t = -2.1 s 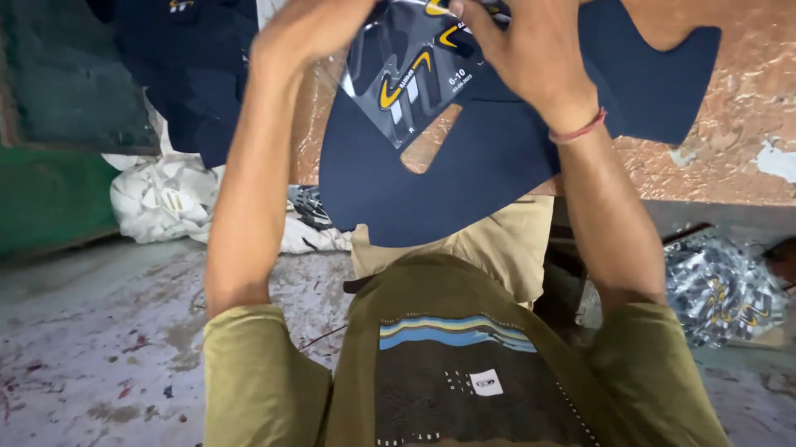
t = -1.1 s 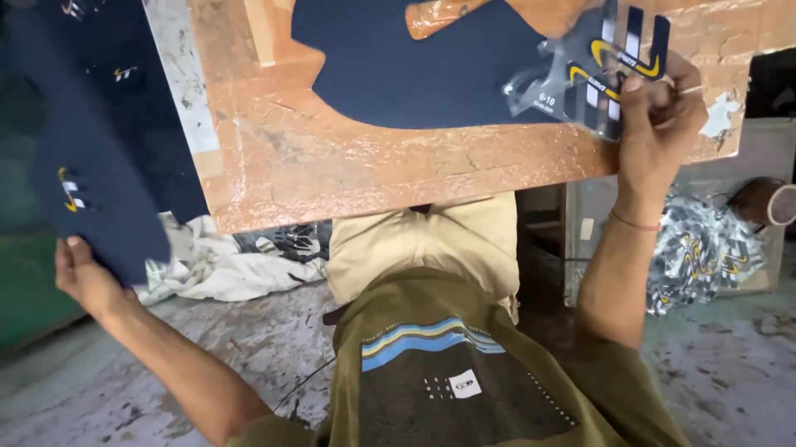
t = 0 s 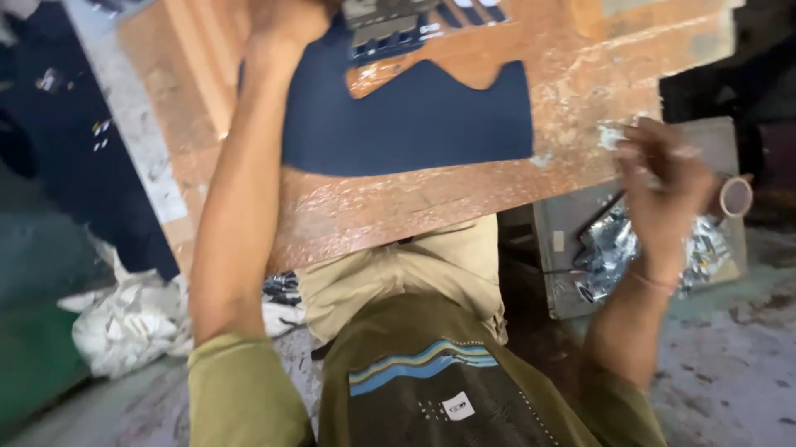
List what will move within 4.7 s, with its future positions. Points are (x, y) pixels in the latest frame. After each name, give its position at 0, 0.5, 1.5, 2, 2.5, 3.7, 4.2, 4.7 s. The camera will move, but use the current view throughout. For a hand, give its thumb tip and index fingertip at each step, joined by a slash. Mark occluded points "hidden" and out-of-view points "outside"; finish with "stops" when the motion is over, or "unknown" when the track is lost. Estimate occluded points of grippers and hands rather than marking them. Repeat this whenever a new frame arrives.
navy fabric shoe upper: (379, 124) (278, 313) (276, 282) (276, 269) (287, 253) (112, 250) (123, 192) (123, 192)
clear logo transfer sheet: (417, 25) (287, 170) (271, 157) (581, 216) hidden hidden hidden hidden
left hand: (315, 3)/outside (232, 220)/(210, 198) unknown
right hand: (632, 157)/(642, 138) (354, 159)/(361, 105) (351, 215)/(337, 212) (608, 206)/(624, 191) (587, 188)/(591, 182) (678, 3)/outside unknown

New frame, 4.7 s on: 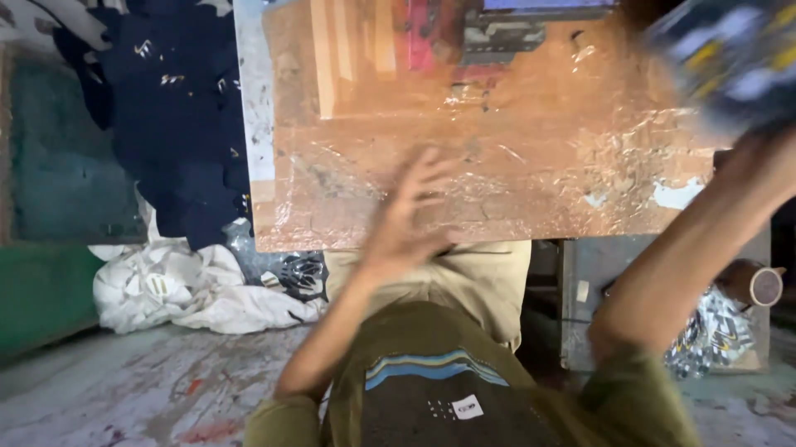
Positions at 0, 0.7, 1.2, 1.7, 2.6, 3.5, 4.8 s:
stack of logo transfer sheets: hidden (445, 153) (396, 56) outside outside hidden hidden
left hand: (459, 229)/(426, 144) (405, 176)/(384, 143) unknown

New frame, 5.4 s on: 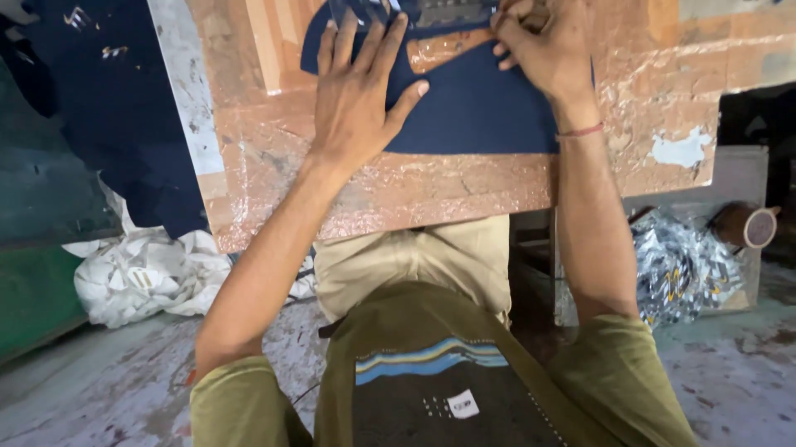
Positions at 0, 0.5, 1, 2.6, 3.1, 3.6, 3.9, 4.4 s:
clear logo transfer sheet: (404, 12) (407, 19) (411, 9) outside stops
right hand: (503, 15)/(507, 8) (505, 22)/(508, 17) (504, 13)/(509, 9) (532, 141)/(538, 131) (542, 137)/(545, 128) (546, 147)/(553, 141) (544, 164)/(547, 150) (549, 145)/(546, 136)

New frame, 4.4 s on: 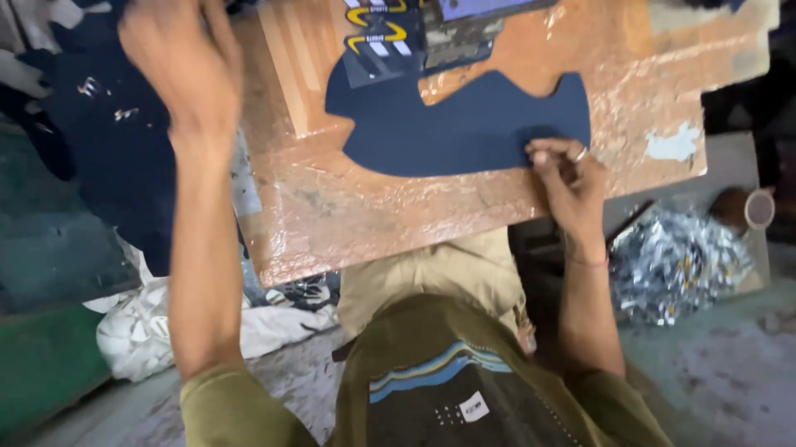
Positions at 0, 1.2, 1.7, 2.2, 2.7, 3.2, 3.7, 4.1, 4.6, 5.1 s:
navy fabric shoe upper: (454, 134) (437, 124) (336, 236) (343, 257) stops
clear logo transfer sheet: (404, 35) (389, 26) (255, 140) (221, 180) stops
clear logo transfer sheet: hidden (652, 107) (652, 107) (652, 107) (652, 107) (652, 107) (652, 107) (730, 157) (435, 106) (401, 30)
navy fabric shoe upper: hidden hidden hidden outside (475, 209) (448, 118) (450, 118) (447, 126) (429, 132) (451, 122)
right hand: (543, 150)/(538, 141) (504, 37)/(515, 33) unknown

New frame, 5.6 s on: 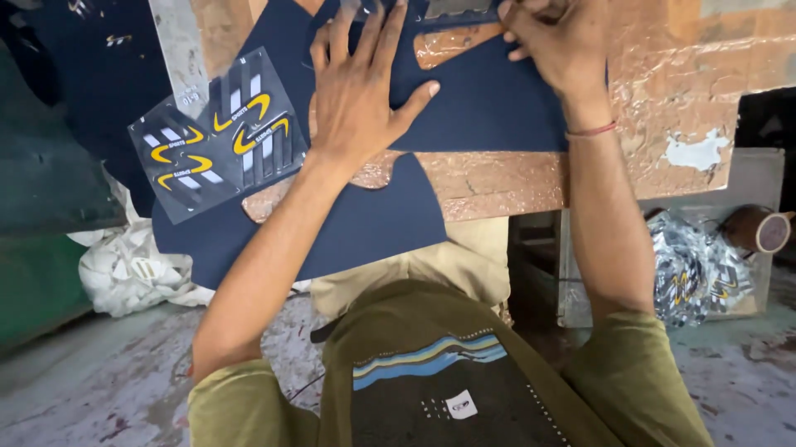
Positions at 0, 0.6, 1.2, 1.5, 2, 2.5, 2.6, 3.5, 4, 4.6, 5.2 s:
clear logo transfer sheet: (417, 10) (426, 3) outside outside stops
navy fabric shoe upper: (454, 109) (459, 107) (465, 102) (468, 105) (409, 69) (419, 90) stops
left hand: (432, 86)/(395, 6) (436, 85)/(399, 5) (434, 86)/(398, 4) (426, 90)/(395, 12) (462, 153)/(453, 96) (464, 159)/(456, 117) (460, 161)/(455, 123) (472, 195)/(473, 181) (477, 215)/(466, 196) (362, 127)/(387, 121) (473, 184)/(468, 173)
right hand: (507, 8)/(516, 4) (508, 7)/(521, 5) (506, 4)/outside (520, 58)/(530, 36) (527, 103)/(530, 82) (510, 129)/(511, 113) (508, 132)/(510, 115) (486, 183)/(471, 134) (485, 199)/(470, 148) (520, 153)/(517, 121) (499, 168)/(500, 127)

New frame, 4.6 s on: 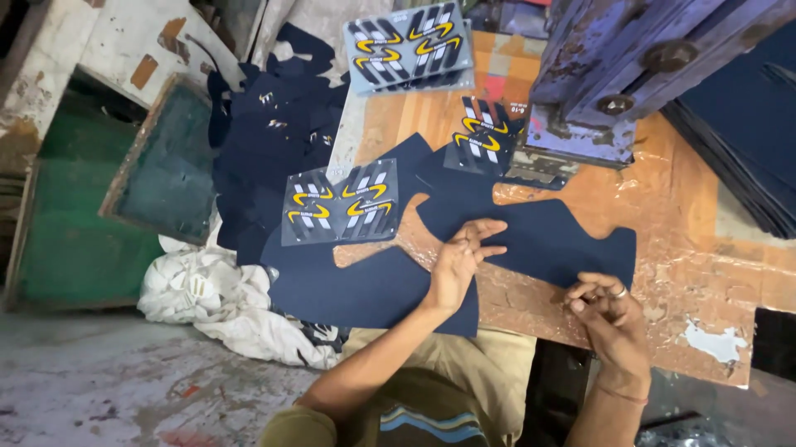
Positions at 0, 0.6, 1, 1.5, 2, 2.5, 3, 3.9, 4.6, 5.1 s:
left hand: (463, 241)/(483, 243) (537, 312)/(535, 303) (537, 319)/(539, 303) (538, 310)/(540, 299) (535, 332)/(536, 320) (526, 334)/(525, 326) (526, 336)/(518, 322) (518, 321)/(518, 314) (524, 319)/(524, 313) (540, 315)/(547, 293)
right hand: (577, 305)/(580, 278) (556, 311)/(565, 279) (556, 313)/(560, 283) (550, 311)/(556, 277) (544, 330)/(538, 288) (534, 333)/(526, 284) (535, 331)/(530, 284) (543, 318)/(541, 287) (544, 318)/(541, 288) (549, 313)/(551, 282)

